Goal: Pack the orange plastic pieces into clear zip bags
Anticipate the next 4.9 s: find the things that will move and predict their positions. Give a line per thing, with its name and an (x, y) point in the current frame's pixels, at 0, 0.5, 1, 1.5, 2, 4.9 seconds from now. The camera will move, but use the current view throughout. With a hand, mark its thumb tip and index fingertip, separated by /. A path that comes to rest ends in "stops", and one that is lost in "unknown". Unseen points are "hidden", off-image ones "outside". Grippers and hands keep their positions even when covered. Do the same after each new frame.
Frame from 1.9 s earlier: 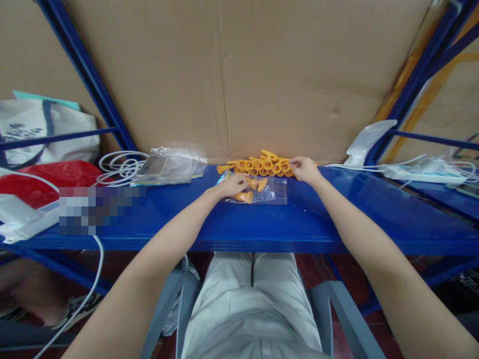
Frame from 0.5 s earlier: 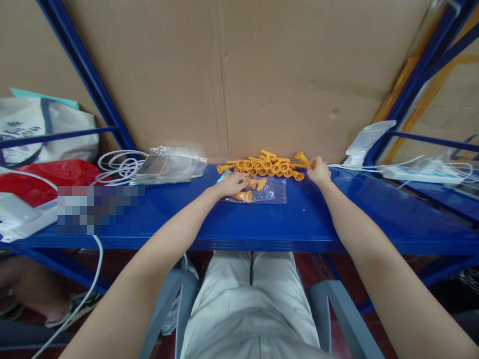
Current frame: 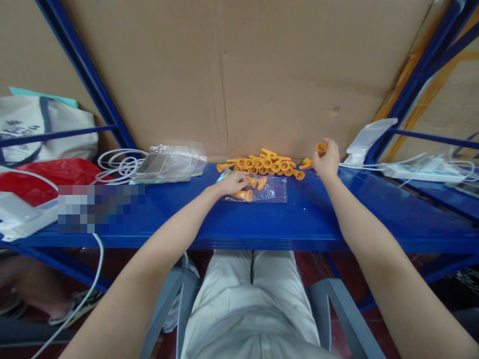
orange T-shaped plastic piece: (321, 150) (289, 172) (290, 178) (271, 187) (252, 187) hidden
left hand: (247, 183)/(241, 188) (247, 182)/(241, 188) (247, 183)/(242, 189) (237, 174)/(239, 177) (233, 172)/(227, 180) (232, 174)/(231, 177)
right hand: (316, 150)/(319, 139) (283, 167)/(286, 154) (287, 182)/(286, 180) (274, 191)/(273, 192) (262, 186)/(260, 186) unknown

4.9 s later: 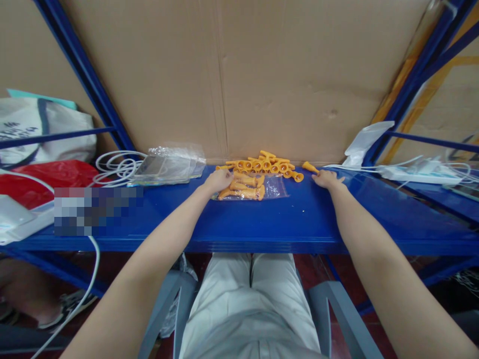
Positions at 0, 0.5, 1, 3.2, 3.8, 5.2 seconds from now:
orange T-shaped plastic piece: hidden (318, 176) (298, 176) (253, 182) hidden hidden
left hand: (231, 175)/(230, 179) (231, 175)/(230, 179) (231, 176)/(231, 179) (240, 172)/(236, 181) (241, 171)/(234, 182) (233, 167)/(229, 181)

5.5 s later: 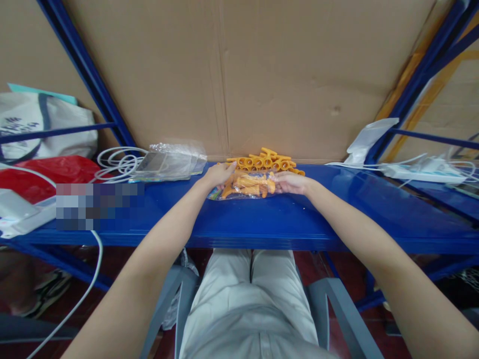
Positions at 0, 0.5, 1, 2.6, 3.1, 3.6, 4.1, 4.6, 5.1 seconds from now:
clear zip bag with colorful header: (244, 185) (244, 185) (247, 186) (253, 196) stops
left hand: (235, 164)/(232, 175) (238, 165)/(232, 179) (238, 168)/(236, 172) (237, 170)/(237, 178) (241, 172)/(244, 176) (246, 172)/(245, 175) (240, 177)/(239, 172) (240, 178)/(239, 174) (234, 180)/(239, 180)
right hand: (267, 180)/(267, 181) (263, 182)/(265, 185) (264, 186)/(269, 191) (276, 167)/(284, 173) (272, 172)/(276, 173) (269, 173)/(273, 173) (271, 180)/(274, 180) (273, 179)/(270, 176) (278, 178)/(273, 180)

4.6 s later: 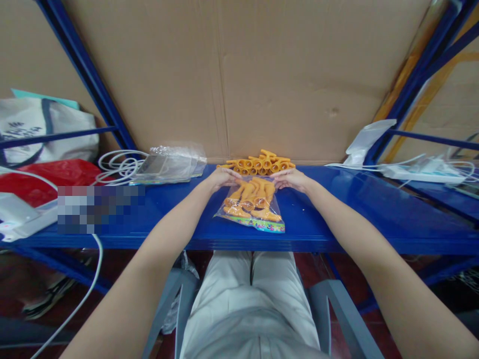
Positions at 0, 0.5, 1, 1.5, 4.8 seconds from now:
left hand: (240, 180)/(239, 176) (234, 182)/(239, 182) (242, 183)/(240, 185) (247, 171)/(255, 174) (237, 172)/(243, 163)

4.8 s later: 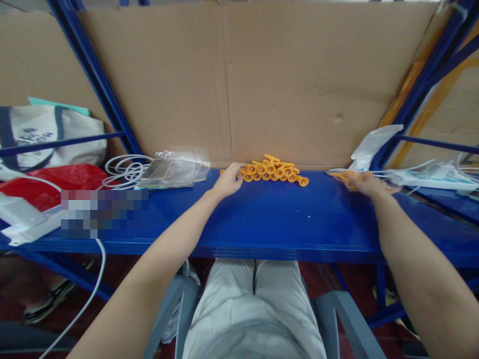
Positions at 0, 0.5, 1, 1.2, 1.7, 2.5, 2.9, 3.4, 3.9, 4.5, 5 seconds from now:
clear zip bag with colorful header: (177, 168) (177, 168) (177, 168) (177, 168) (177, 168) (176, 168) (181, 163) (187, 156) (271, 175) (261, 179) (257, 180)
orange T-shaped plastic piece: hidden hidden hidden hidden hidden hidden hidden hidden hidden (295, 170) (301, 178)
left hand: (240, 177)/(247, 168) (240, 177)/(246, 168) (236, 178)/(243, 175) (236, 179)/(241, 177) (208, 181)/(202, 173) (201, 183)/(193, 180) unknown

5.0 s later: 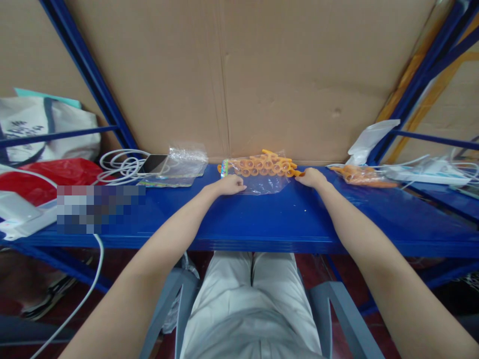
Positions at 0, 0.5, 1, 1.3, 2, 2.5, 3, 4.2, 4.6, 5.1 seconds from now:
orange T-shaped plastic piece: (299, 174) (320, 163) (318, 150) (292, 144) (292, 171) (282, 174) (274, 175) (261, 173) (258, 176) (250, 180)
left hand: (246, 188)/(238, 191) (243, 187)/(234, 190) (243, 188)/(234, 190) (242, 187)/(234, 190) (241, 186)/(235, 190) (241, 185)/(235, 190) (224, 176)/(212, 165) (232, 174)/(236, 168) (234, 172)/(238, 164) (240, 175)/(243, 165)
right hand: (296, 178)/(301, 178) (318, 159)/(324, 156) (320, 154)/(323, 144) (301, 146)/(301, 136) (294, 164)/(294, 163) (292, 169)/(290, 167) (286, 173)/(284, 169) (274, 177)/(268, 169) (273, 175)/(268, 170) (264, 180)/(262, 175)

